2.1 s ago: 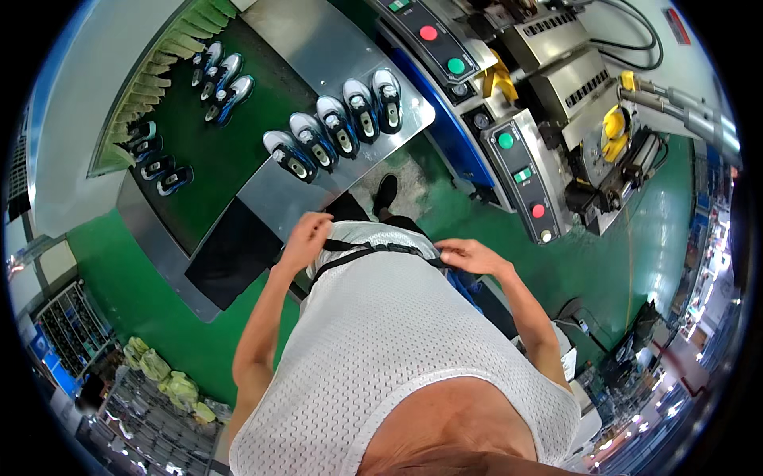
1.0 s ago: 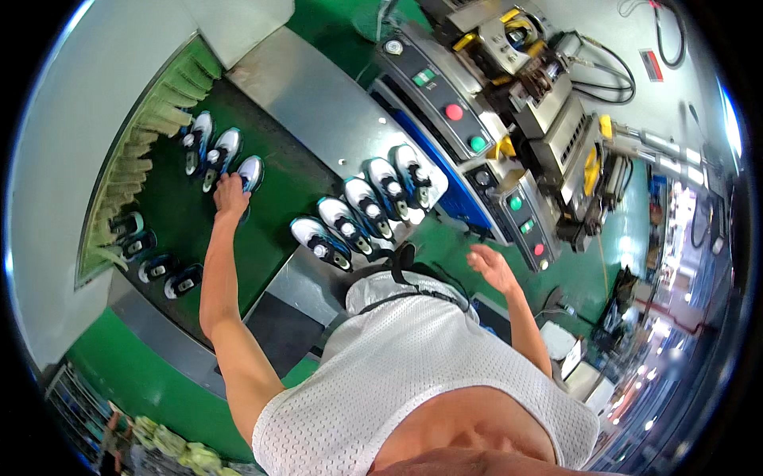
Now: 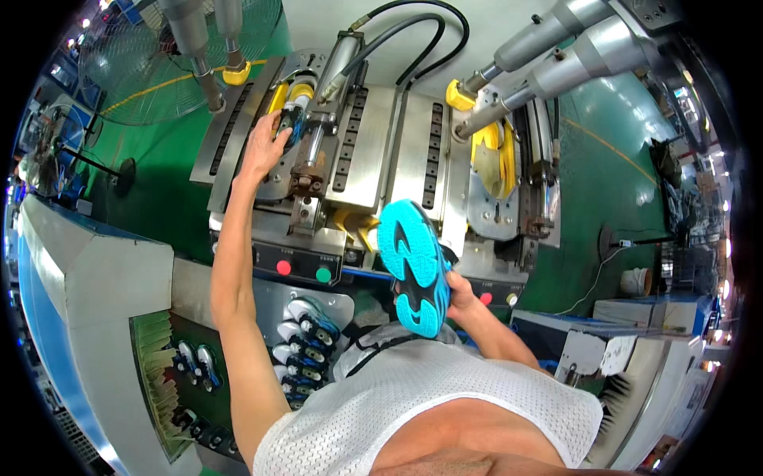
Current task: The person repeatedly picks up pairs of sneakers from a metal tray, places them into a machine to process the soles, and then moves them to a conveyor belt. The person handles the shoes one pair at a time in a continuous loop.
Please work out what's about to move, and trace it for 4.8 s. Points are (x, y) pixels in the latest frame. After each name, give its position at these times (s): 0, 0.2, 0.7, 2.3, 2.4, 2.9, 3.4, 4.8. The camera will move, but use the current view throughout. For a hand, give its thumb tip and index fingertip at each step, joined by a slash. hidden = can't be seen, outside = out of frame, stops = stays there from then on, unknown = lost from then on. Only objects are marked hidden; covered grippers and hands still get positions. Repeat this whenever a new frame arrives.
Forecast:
white, black and blue sneaker: (415, 268) (447, 251) (294, 146) (295, 108) (272, 145) (252, 165) hidden hidden
white, black and blue sneaker: (293, 114) (297, 111) (233, 175) (305, 443) (297, 437) (298, 411) stops
white, black and blue sneaker: (238, 443) (238, 443) (238, 443) (238, 443) (238, 443) (238, 443) (244, 439) (484, 142)
left hand: (288, 130)/(277, 110) (300, 126)/(283, 107) (230, 196)/(203, 180) (314, 443)/(308, 458) (306, 434)/(300, 448) (286, 425)/(279, 425) (241, 441)/(238, 442) (389, 356)/(380, 342)
right hand: (450, 277)/(402, 259) (475, 278)/(435, 250) (313, 142)/(313, 152) (273, 107)/(287, 91) (260, 162)/(265, 127) (340, 282)/(317, 259) (373, 360)/(368, 336) (474, 150)/(482, 148)

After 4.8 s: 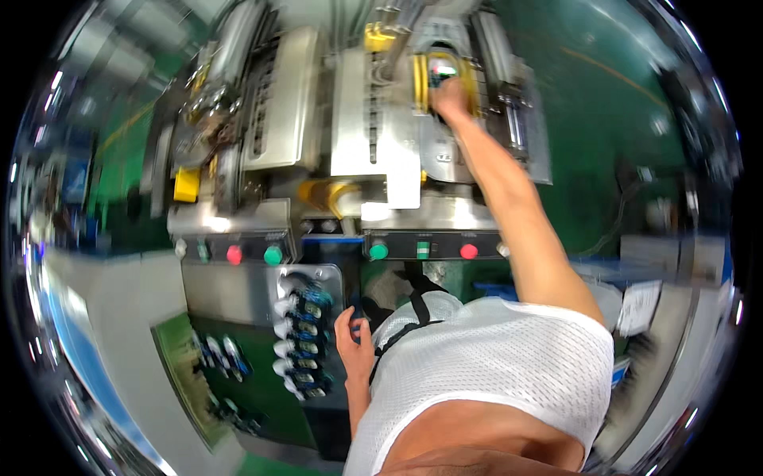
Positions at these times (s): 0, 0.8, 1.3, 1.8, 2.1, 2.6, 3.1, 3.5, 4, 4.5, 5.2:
white, black and blue sneaker: (444, 79) hidden hidden (453, 64) stops
white, black and blue sneaker: (235, 357) (236, 355) (253, 348) (276, 339) (304, 313) (367, 269) (339, 270) (339, 267) (321, 276) (322, 276) (313, 277)
left hand: (364, 323)/(353, 310) (243, 367)/(232, 367) (247, 357)/(239, 357) (217, 382)/(220, 328) (248, 321)/(250, 277) (267, 340)/(263, 337) (301, 310)/(292, 305) (307, 305)/(300, 300) (309, 308)/(304, 301) (303, 311)/(300, 304) (303, 311)/(299, 305)
right hand: (437, 90)/(447, 85) (385, 245)/(376, 216) (338, 319)/(340, 294) (281, 326)/(274, 338) (328, 303)/(313, 308) (382, 294)/(351, 260) (345, 301)/(327, 261) (343, 296)/(329, 257) (324, 305)/(309, 276) (328, 300)/(322, 278) (322, 301)/(315, 279)

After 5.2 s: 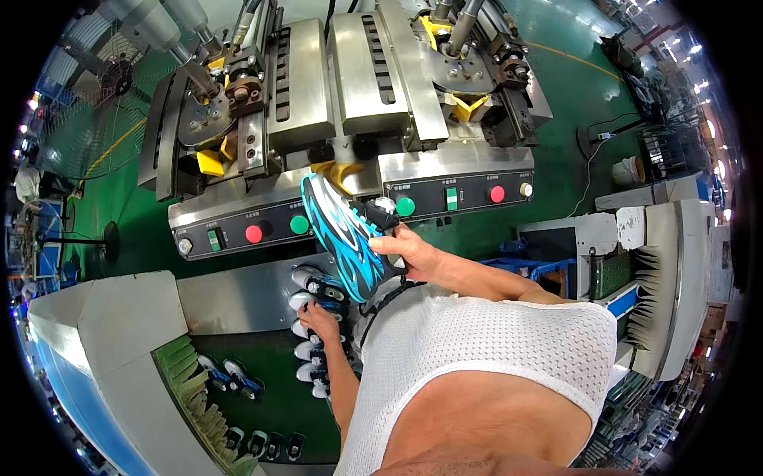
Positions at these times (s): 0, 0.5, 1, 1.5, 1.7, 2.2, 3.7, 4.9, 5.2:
white, black and blue sneaker: hidden hidden hidden (221, 101) (221, 101) (232, 101) (359, 401) (334, 421) (300, 400)
white, black and blue sneaker: (336, 386) (336, 386) (336, 386) (336, 386) (336, 386) (336, 386) (336, 386) (332, 395) (320, 395)
white, black and blue sneaker: (346, 237) (352, 235) (355, 233) (354, 218) (356, 206) (381, 189) (233, 98) hidden hidden
left hand: (317, 307)/(312, 301) (317, 308)/(312, 301) (319, 306)/(314, 300) (253, 279)/(237, 268) (217, 202)/(201, 186) (238, 107)/(220, 105) (364, 404)/(369, 420) (335, 431)/(333, 430) (310, 412)/(300, 406)
right hand: (370, 244)/(353, 231) (375, 241)/(359, 231) (377, 240)/(363, 230) (376, 226)/(356, 215) (379, 217)/(360, 206) (404, 209)/(389, 189) (197, 107)/(204, 87) (340, 400)/(321, 388) (328, 402)/(313, 375)

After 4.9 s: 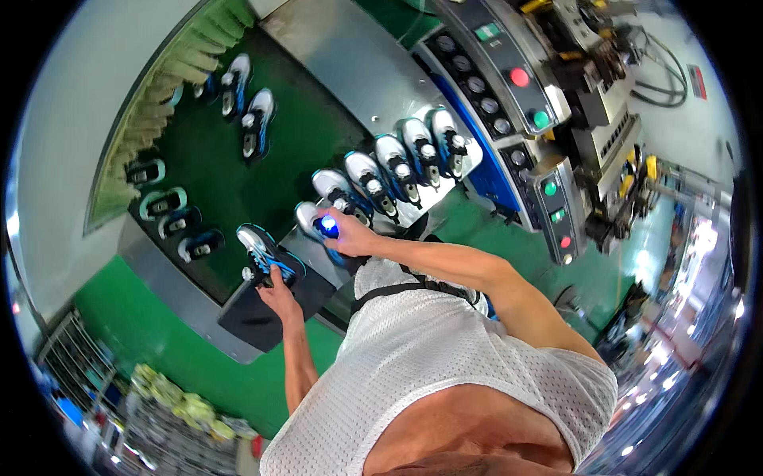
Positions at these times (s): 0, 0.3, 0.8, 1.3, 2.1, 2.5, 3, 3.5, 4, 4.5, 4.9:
white, black and blue sneaker: (269, 253) (326, 203) (508, 330) (524, 369) hidden hidden hidden (538, 386) (538, 386) hidden hidden
white, black and blue sneaker: (323, 231) (397, 230) (496, 399) (483, 424) hidden hidden hidden hidden hidden hidden hidden
white, black and blue sneaker: (643, 180) (643, 180) (643, 180) (643, 180) (643, 180) (643, 180) (643, 180) (643, 180) (609, 151) (566, 196) (313, 232)
white, black and blue sneaker: (200, 245) (200, 245) (200, 245) (200, 245) (200, 245) (199, 250) (458, 192) (619, 284) (628, 291) (628, 169) (629, 166)
left hand: (272, 267)/(263, 263) (324, 229)/(308, 208) (506, 360)/(517, 340) (529, 395)/(544, 382) (210, 245)/(192, 253) (197, 253)/(192, 250) (425, 199)/(430, 185) (638, 202)/(643, 189) (609, 150)/(608, 138) (539, 201)/(540, 158) (308, 238)/(278, 237)
right hand: (327, 243)/(321, 213) (398, 244)/(412, 202) (487, 406)/(493, 406) (488, 422)/(483, 431) (495, 251)/(502, 238) (502, 243)/(506, 241) (413, 212)/(425, 172) (593, 285)/(586, 266) (594, 293)/(589, 281) (617, 156)/(622, 168) (618, 159)/(621, 162)

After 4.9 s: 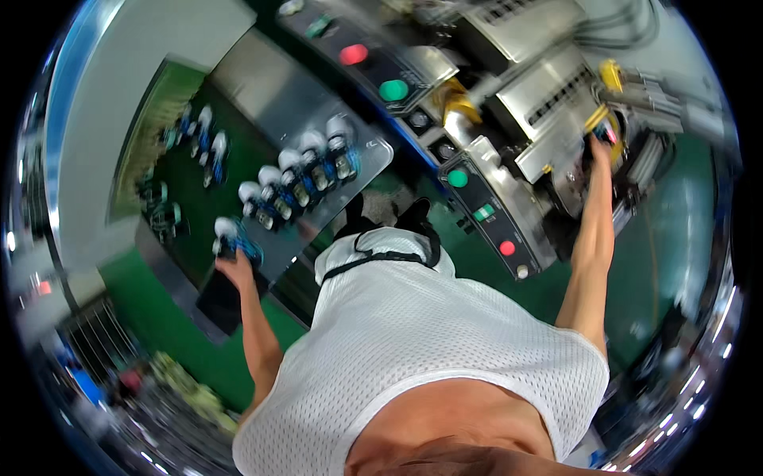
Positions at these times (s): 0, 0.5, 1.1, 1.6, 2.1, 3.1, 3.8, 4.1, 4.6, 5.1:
white, black and blue sneaker: (237, 243) (259, 238) (252, 239) stops
white, black and blue sneaker: hidden hidden hidden hidden hidden outside outside outside (288, 49) (249, 200)
white, black and blue sneaker: (603, 136) hidden hidden hidden (642, 139) hidden hidden hidden hidden hidden
white, black and blue sneaker: (216, 158) (216, 158) (223, 170) (293, 196) (508, 147) (511, 117) (495, 104) (486, 16) outside outside
left hand: (239, 249)/(217, 247) (268, 244)/(249, 239) (229, 171)/(223, 164) (287, 167)/(290, 136) (356, 127)/(360, 112) (393, 1)/outside outside outside (280, 86)/(265, 71) (253, 220)/(240, 221)
right hand: (589, 131)/(598, 136) (448, 183)/(469, 150) (409, 222)/(430, 201) (332, 167)/(299, 180) (507, 178)/(482, 148) (492, 160)/(477, 130) (478, 153)/(475, 138) (481, 80)/(480, 74) outside outside

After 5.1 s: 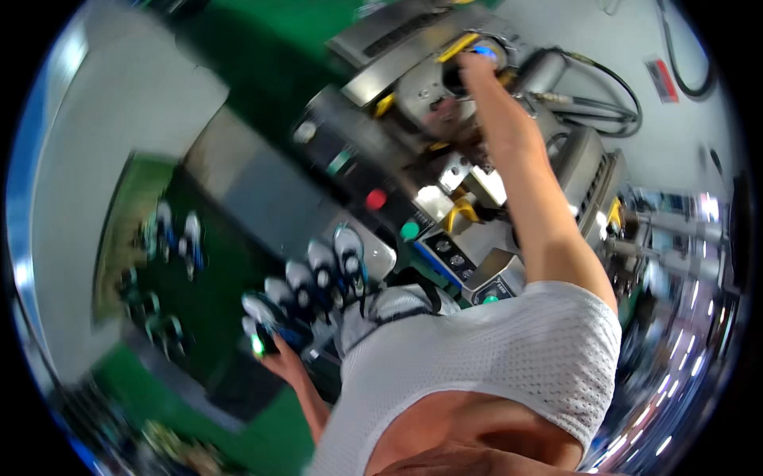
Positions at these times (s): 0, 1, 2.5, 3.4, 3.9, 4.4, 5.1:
white, black and blue sneaker: (266, 340) (266, 340) (470, 474) hidden hidden hidden hidden
white, black and blue sneaker: (272, 324) (259, 361) (512, 465) hidden hidden hidden (545, 453)
white, black and blue sneaker: (475, 64) (349, 206) hidden hidden hidden hidden hidden
white, black and blue sneaker: (182, 334) (182, 334) (182, 334) (182, 334) (191, 346) (293, 328) (520, 378)
left hand: (274, 335)/(258, 333) (281, 349)/(270, 349) (498, 446)/(511, 439) (196, 328)/(191, 326) (186, 347)/(180, 345) (308, 349)/(303, 339) (571, 237)/(566, 216)
right hand: (458, 56)/(469, 57) (297, 349)/(272, 329) (467, 468)/outside (430, 347)/(441, 333) (437, 343)/(441, 336) (311, 343)/(310, 321) (512, 392)/(510, 379)

